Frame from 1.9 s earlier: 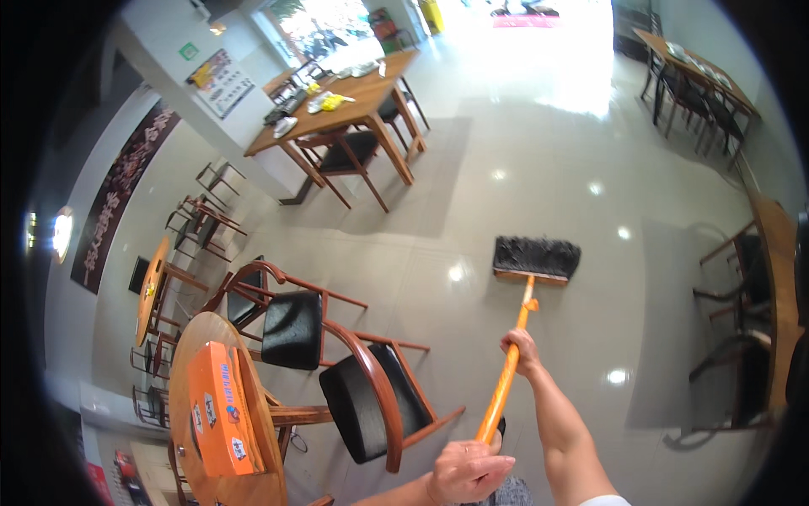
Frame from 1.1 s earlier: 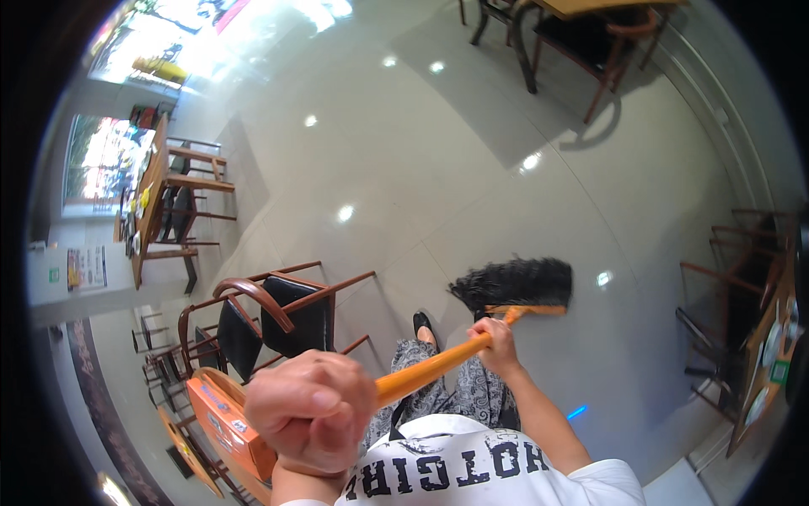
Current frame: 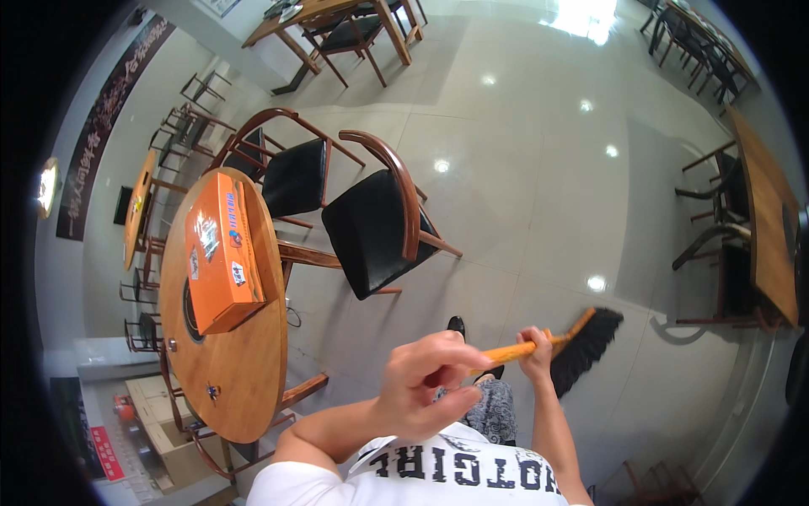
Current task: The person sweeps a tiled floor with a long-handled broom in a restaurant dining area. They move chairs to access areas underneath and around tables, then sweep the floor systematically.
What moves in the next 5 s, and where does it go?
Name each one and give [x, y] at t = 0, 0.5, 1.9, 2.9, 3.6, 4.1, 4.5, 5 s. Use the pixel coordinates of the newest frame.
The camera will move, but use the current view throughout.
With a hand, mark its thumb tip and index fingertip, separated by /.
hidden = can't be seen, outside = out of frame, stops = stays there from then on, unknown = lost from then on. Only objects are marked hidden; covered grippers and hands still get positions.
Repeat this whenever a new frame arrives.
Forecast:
black string mop (broom) with orange handle: [521, 350] [513, 282] outside [336, 442] outside outside [352, 480] [329, 389]
wooden chair with black seat: [377, 231] [376, 229] [370, 300] stops
left hand: [476, 395]/[489, 364] [424, 217]/[409, 209] outside [374, 489]/[367, 487] outside unknown
right hand: [519, 337]/[523, 340] [497, 268]/[500, 265] [420, 466]/[419, 465] [341, 408]/[340, 408] outside outside [382, 450]/[380, 453] [338, 345]/[339, 345]

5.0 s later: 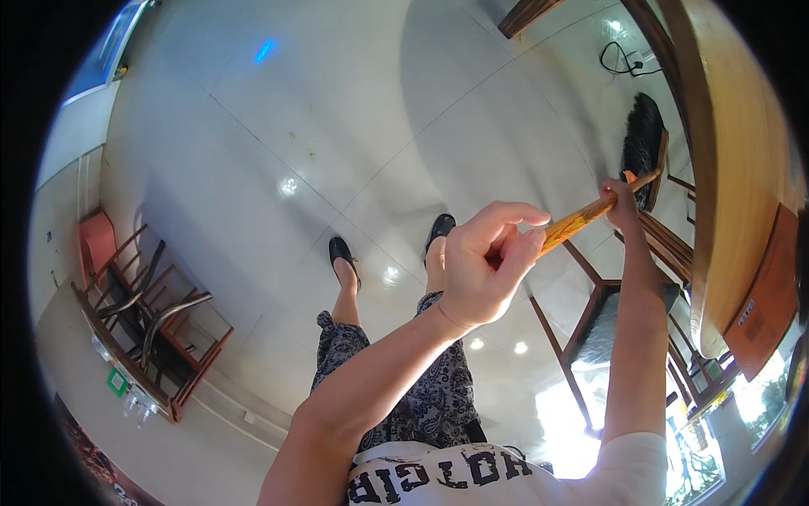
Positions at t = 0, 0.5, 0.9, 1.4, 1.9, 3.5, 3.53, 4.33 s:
black string mop (broom) with orange handle: [599, 209] [505, 220] [507, 131] [483, 207] [252, 304] [286, 471] [281, 475] [473, 462]
wooden chair with black seat: [602, 329] [602, 329] [602, 329] [602, 329] [602, 329] [619, 266] [616, 262] [641, 202]
left hand: [527, 238]/[535, 221] [285, 329]/[295, 304] [311, 274]/[331, 241] [291, 346]/[312, 315] unknown
right hand: [602, 192]/[601, 193] [515, 205]/[513, 205] [529, 129]/[521, 122] [500, 193]/[496, 189] [232, 308]/[226, 304] [601, 324]/[591, 319] [601, 312]/[587, 306] [403, 318]/[425, 251]

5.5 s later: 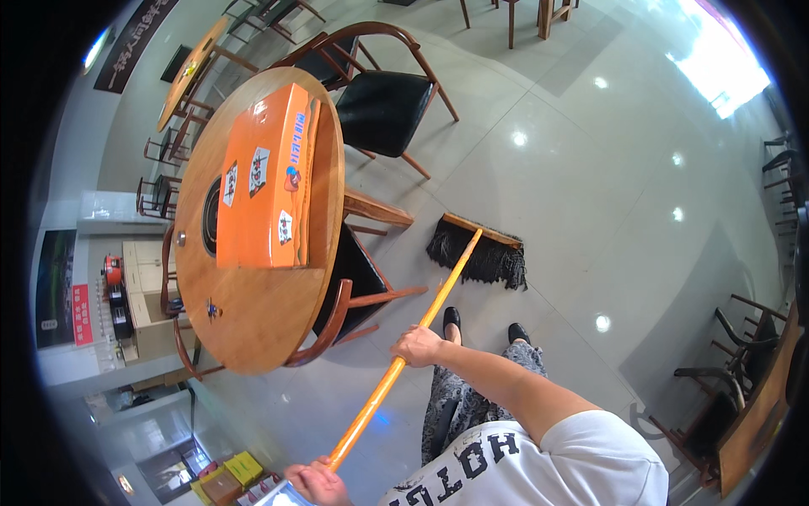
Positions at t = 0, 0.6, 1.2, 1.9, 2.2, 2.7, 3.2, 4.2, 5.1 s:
black string mop (broom) with orange handle: [427, 320] [434, 233] [558, 334] [441, 481] [461, 480] [435, 342] [505, 200] [434, 430] [356, 456]
left hand: [298, 469]/[300, 467] [322, 281]/[324, 277] [560, 225]/[591, 225] [486, 499]/[485, 497] [505, 500]/[504, 498] [285, 295]/[295, 295] [428, 294]/[427, 283] outside/[413, 500] [316, 504]/[315, 504]
right hand: [400, 360]/[401, 355] [441, 226]/[439, 224] [544, 292]/[548, 300] [430, 462]/[428, 464] [453, 461]/[449, 463] [427, 316]/[432, 321] [481, 226]/[478, 216] [436, 450]/[431, 449] [388, 426]/[387, 423]

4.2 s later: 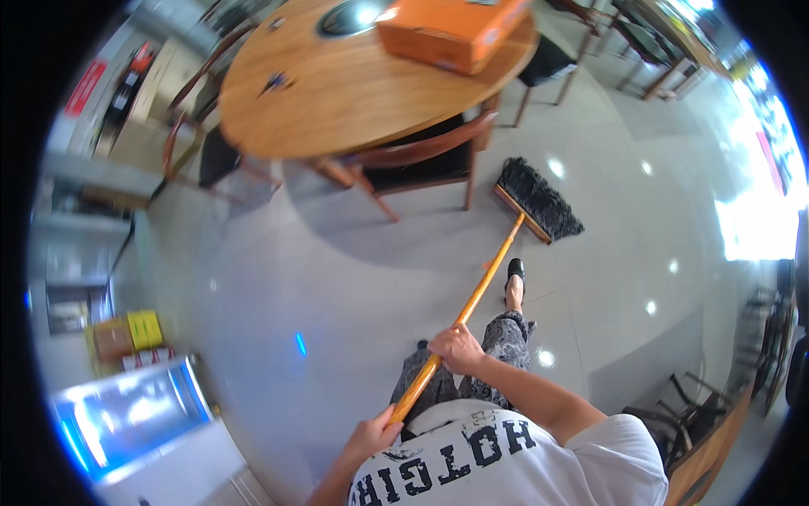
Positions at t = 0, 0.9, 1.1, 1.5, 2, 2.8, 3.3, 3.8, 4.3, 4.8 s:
black string mop (broom) with orange handle: [465, 316] [334, 325] [287, 324] [200, 325] [143, 320] [200, 275] [236, 275] [283, 394] [234, 386] [203, 382]
left hand: [398, 425]/[394, 409] [245, 372]/[247, 369] [205, 365]/[204, 362] [127, 356]/[133, 361] [101, 363]/[105, 358] [126, 300]/[128, 297] [133, 235]/[137, 235] [240, 386]/[246, 402] [235, 425]/[235, 424] [167, 391]/[168, 395]
right hand: [442, 352]/[437, 348] [374, 314]/[373, 310] [329, 319]/[329, 317] [234, 324]/[232, 320] [169, 318]/[168, 315] [228, 274]/[228, 273] [270, 270]/[269, 267] [317, 367]/[316, 367] [246, 369]/[246, 368] [235, 366]/[235, 366]

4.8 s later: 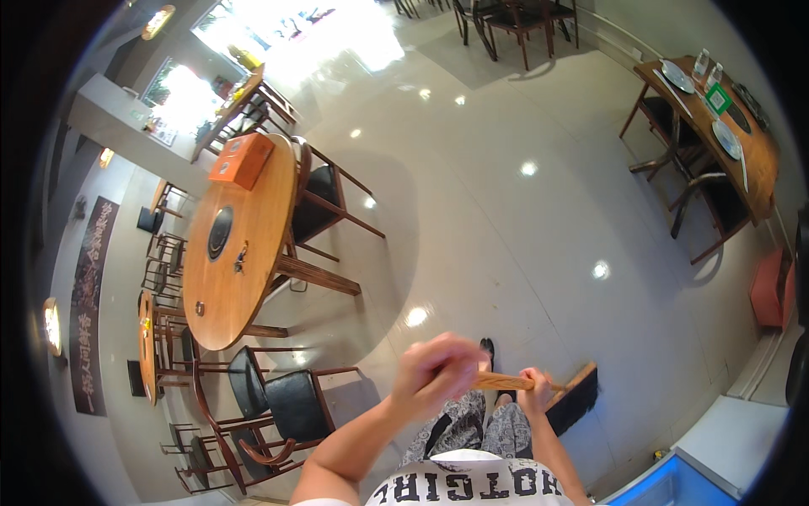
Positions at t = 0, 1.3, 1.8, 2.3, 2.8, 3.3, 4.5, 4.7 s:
black string mop (broom) with orange handle: [518, 383] [484, 430] outside outside [444, 425] [482, 330] [661, 450] [629, 496]
left hand: [464, 357]/[477, 358] outside outside outside [271, 488]/[269, 479] [401, 455]/[389, 446] [653, 471]/[656, 476] outside
right hand: [522, 376]/[522, 378] [468, 391]/[474, 394] outside outside [408, 430]/[404, 424] [459, 352]/[455, 353] [643, 428]/[645, 430] [609, 465]/[609, 471]

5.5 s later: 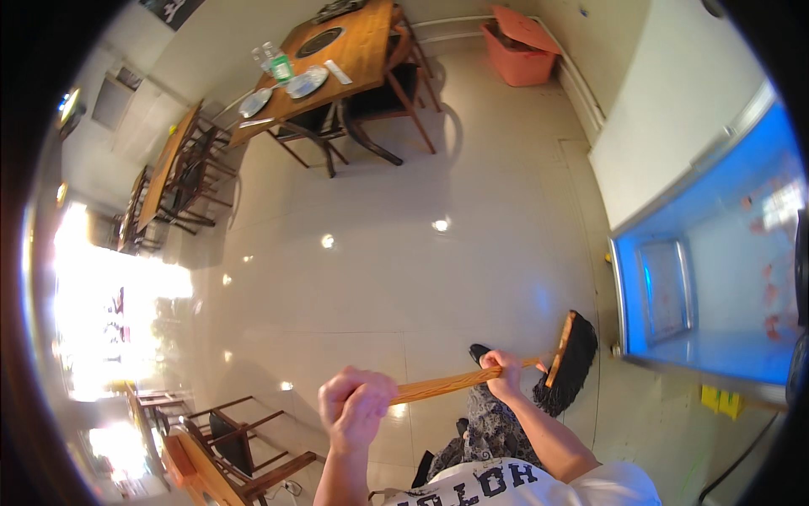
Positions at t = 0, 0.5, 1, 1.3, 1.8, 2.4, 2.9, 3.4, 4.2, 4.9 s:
black string mop (broom) with orange handle: [480, 377] [419, 286] [464, 365] [503, 465] outside outside outside [419, 467] [303, 501] [289, 498]
left hand: [364, 384]/[371, 398] [368, 381]/[365, 379] [478, 476]/[484, 482] outside outside outside outside outside outside outside
right hand: [488, 364]/[489, 363] [426, 282]/[425, 280] [456, 337]/[457, 336] [485, 414]/[489, 415] [565, 503]/[569, 498] [557, 496]/[559, 493] [432, 462]/[431, 462] [447, 421]/[444, 424] [334, 459]/[336, 460] [310, 471]/[308, 472]

